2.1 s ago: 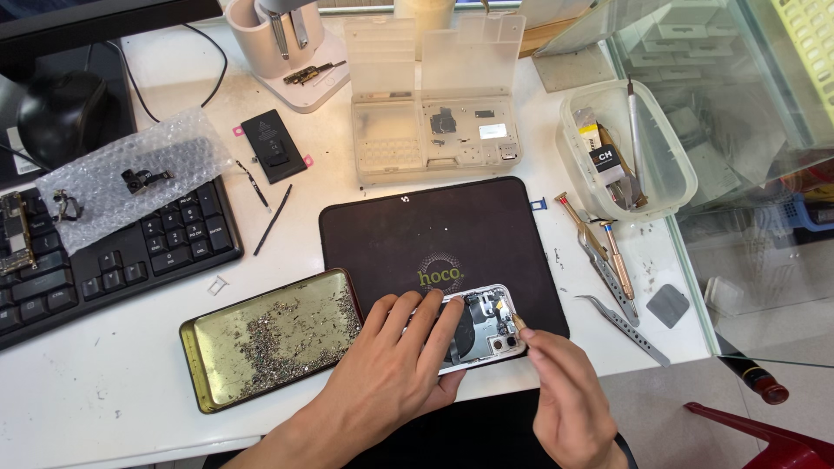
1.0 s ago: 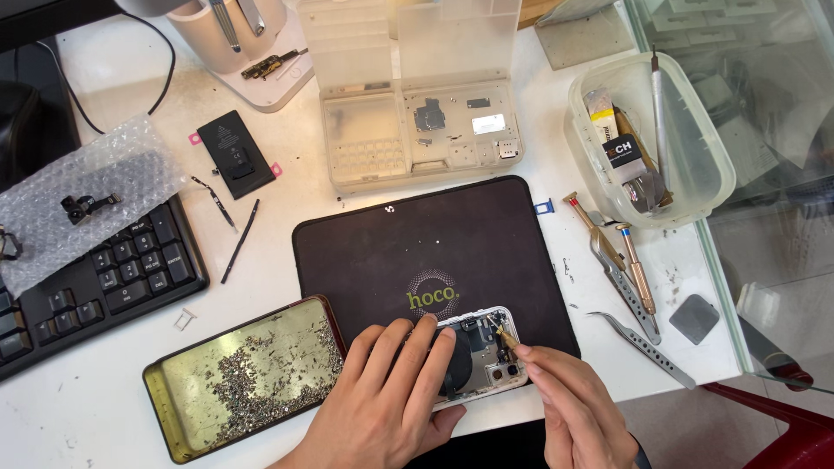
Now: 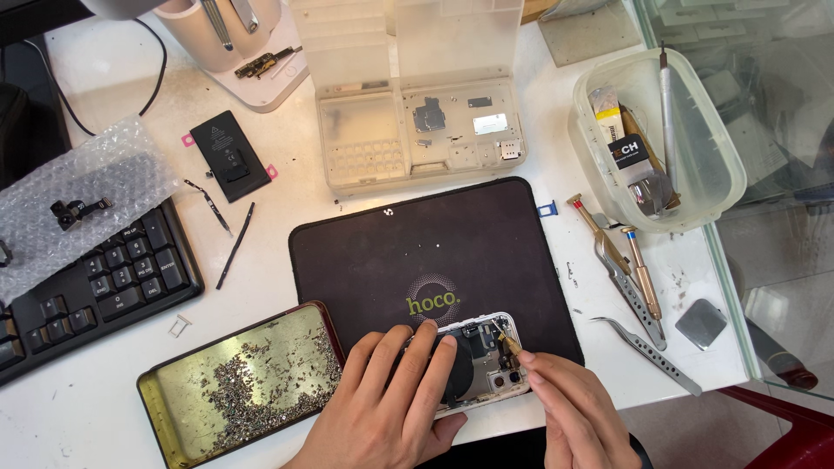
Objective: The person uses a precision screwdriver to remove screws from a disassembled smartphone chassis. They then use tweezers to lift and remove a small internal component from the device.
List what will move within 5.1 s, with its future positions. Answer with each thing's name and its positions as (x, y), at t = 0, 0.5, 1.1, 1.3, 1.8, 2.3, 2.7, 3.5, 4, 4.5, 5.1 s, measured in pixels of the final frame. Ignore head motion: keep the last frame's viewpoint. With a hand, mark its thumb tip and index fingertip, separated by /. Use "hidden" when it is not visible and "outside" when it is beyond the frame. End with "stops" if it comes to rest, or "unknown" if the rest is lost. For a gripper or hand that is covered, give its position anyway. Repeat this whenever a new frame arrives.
gold precision screwdriver: (520, 354) (518, 355) (511, 356) (510, 356) (512, 354) (510, 352) (510, 352) (512, 351) (524, 355) (579, 314) (563, 307)
right hand: (547, 393)/(536, 367) (550, 396)/(535, 364) (525, 401)/(519, 372) (526, 401)/(520, 372) (525, 401)/(520, 372) (522, 398)/(513, 372) (526, 394)/(511, 363) (520, 398)/(513, 365) (522, 415)/(514, 383) (579, 347)/(574, 320) (641, 353)/(652, 325)

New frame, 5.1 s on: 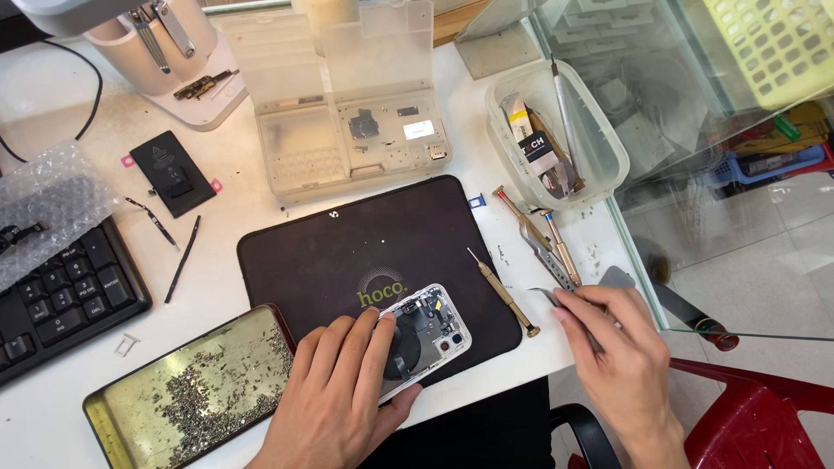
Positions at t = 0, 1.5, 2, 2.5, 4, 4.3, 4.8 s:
curved metal tweezers: (582, 326) (462, 337) (463, 338) (462, 342) (461, 340) (454, 341) (498, 337)
right hand: (562, 318)/(567, 292) (460, 333)/(456, 303) (460, 336)/(456, 303) (465, 337)/(455, 307) (463, 340)/(456, 310) (460, 339)/(447, 306) (491, 325)/(485, 293)

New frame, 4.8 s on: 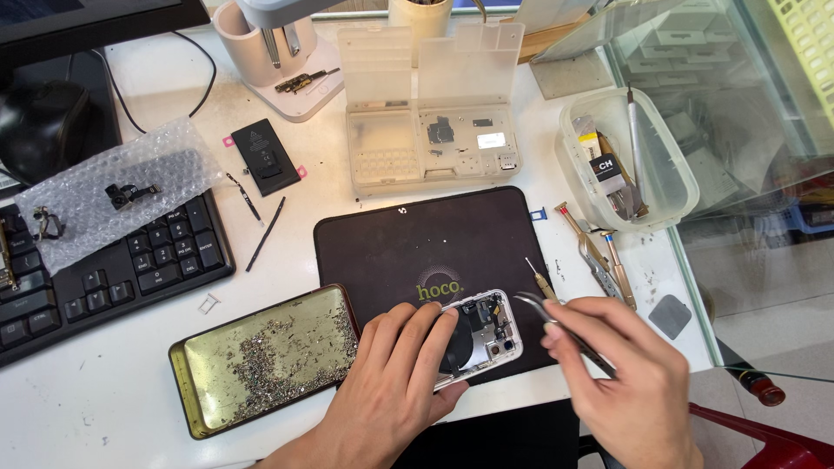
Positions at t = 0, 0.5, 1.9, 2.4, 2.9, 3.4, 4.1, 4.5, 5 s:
open white smartphone chassis: (456, 344) (462, 351) (462, 361) (462, 361) (465, 363) (466, 362) (458, 353) stops
curved metal tweezers: (573, 339) (610, 332) (594, 326) stops
curved metal tweezers: (605, 278) (605, 278) (510, 319) (503, 319) (506, 323) (509, 316) (620, 306) (648, 321) (628, 328)
left hand: (460, 389)/(446, 313) (466, 399)/(448, 317) (482, 389)/(457, 333) (481, 390)/(459, 336) (482, 396)/(460, 336) (482, 402)/(461, 333) (474, 398)/(444, 297) (484, 377)/(453, 293) (486, 378)/(458, 293)
right hand: (556, 330)/(554, 299) (592, 321)/(596, 294) (520, 346)/(504, 311) (516, 343)/(500, 309) (518, 355)/(503, 315) (542, 356)/(502, 302) (605, 306)/(596, 277) (628, 310)/(631, 285) (577, 338)/(585, 312)

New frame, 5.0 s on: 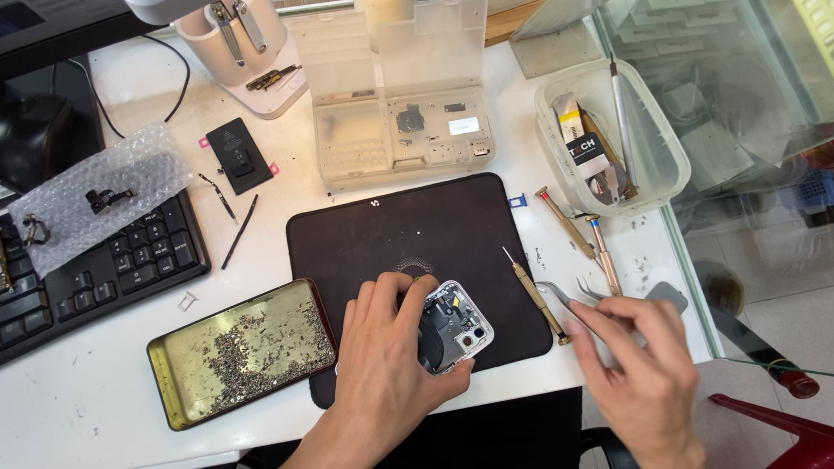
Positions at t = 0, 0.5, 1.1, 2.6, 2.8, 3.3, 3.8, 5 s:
gold precision screwdriver: (537, 297) (532, 323) (493, 334) (485, 328) (482, 328) (479, 327) (487, 323) (487, 321)
right hand: (564, 328)/(571, 300) (534, 331)/(551, 323) (502, 343)/(517, 336) (494, 336)/(510, 329) (491, 337)/(503, 323) (490, 339)/(499, 324) (502, 330)/(514, 317) (498, 329)/(510, 313)

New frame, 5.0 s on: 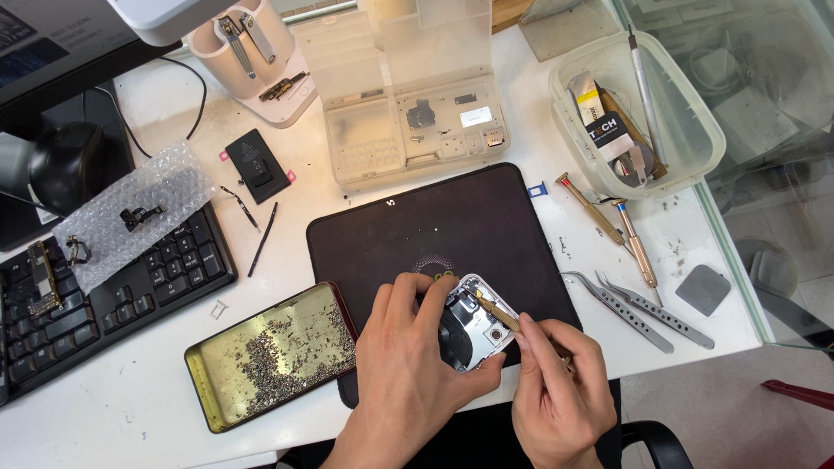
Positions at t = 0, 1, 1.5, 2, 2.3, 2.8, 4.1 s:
right hand: (520, 329)/(531, 313) (524, 331)/(532, 314) (520, 331)/(530, 313) (515, 335)/(531, 319) (517, 335)/(531, 320) (515, 336)/(528, 319) (513, 331)/(519, 296)

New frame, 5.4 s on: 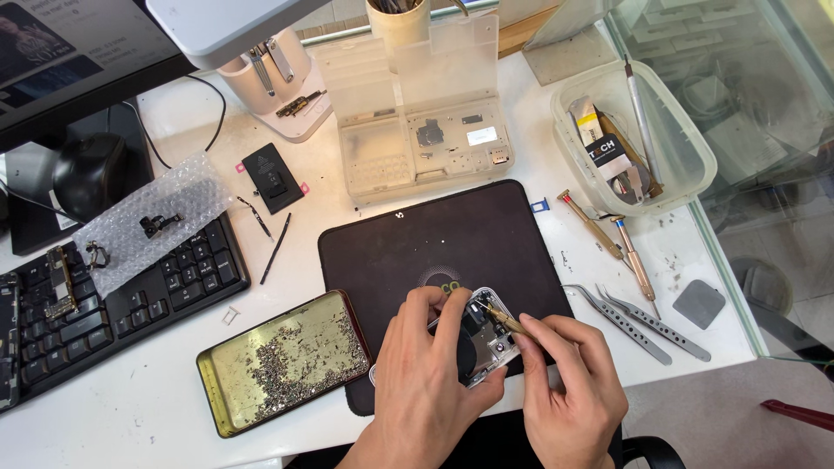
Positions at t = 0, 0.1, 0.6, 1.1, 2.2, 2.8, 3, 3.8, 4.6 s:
open white smartphone chassis: (463, 345) (462, 344) (464, 344) (464, 346) (460, 354) (456, 360) stops
gold precision screwdriver: (512, 324) (511, 323) (514, 325) (515, 325) (586, 298) (592, 285) (611, 306) (563, 338) (560, 332)
left hand: (493, 374)/(464, 294) (495, 375)/(463, 294) (499, 379)/(461, 295) (498, 378)/(463, 295) (496, 398)/(479, 312) (486, 397)/(478, 314) (486, 401)/(478, 314) (491, 400)/(477, 314) (477, 326)/(470, 314)
right hand: (519, 333)/(530, 312) (521, 334)/(530, 312) (522, 336)/(532, 314) (523, 337)/(534, 314) (595, 297)/(605, 254) (600, 267)/(598, 213) (603, 278)/(606, 228) (559, 342)/(613, 298) (555, 336)/(601, 291)

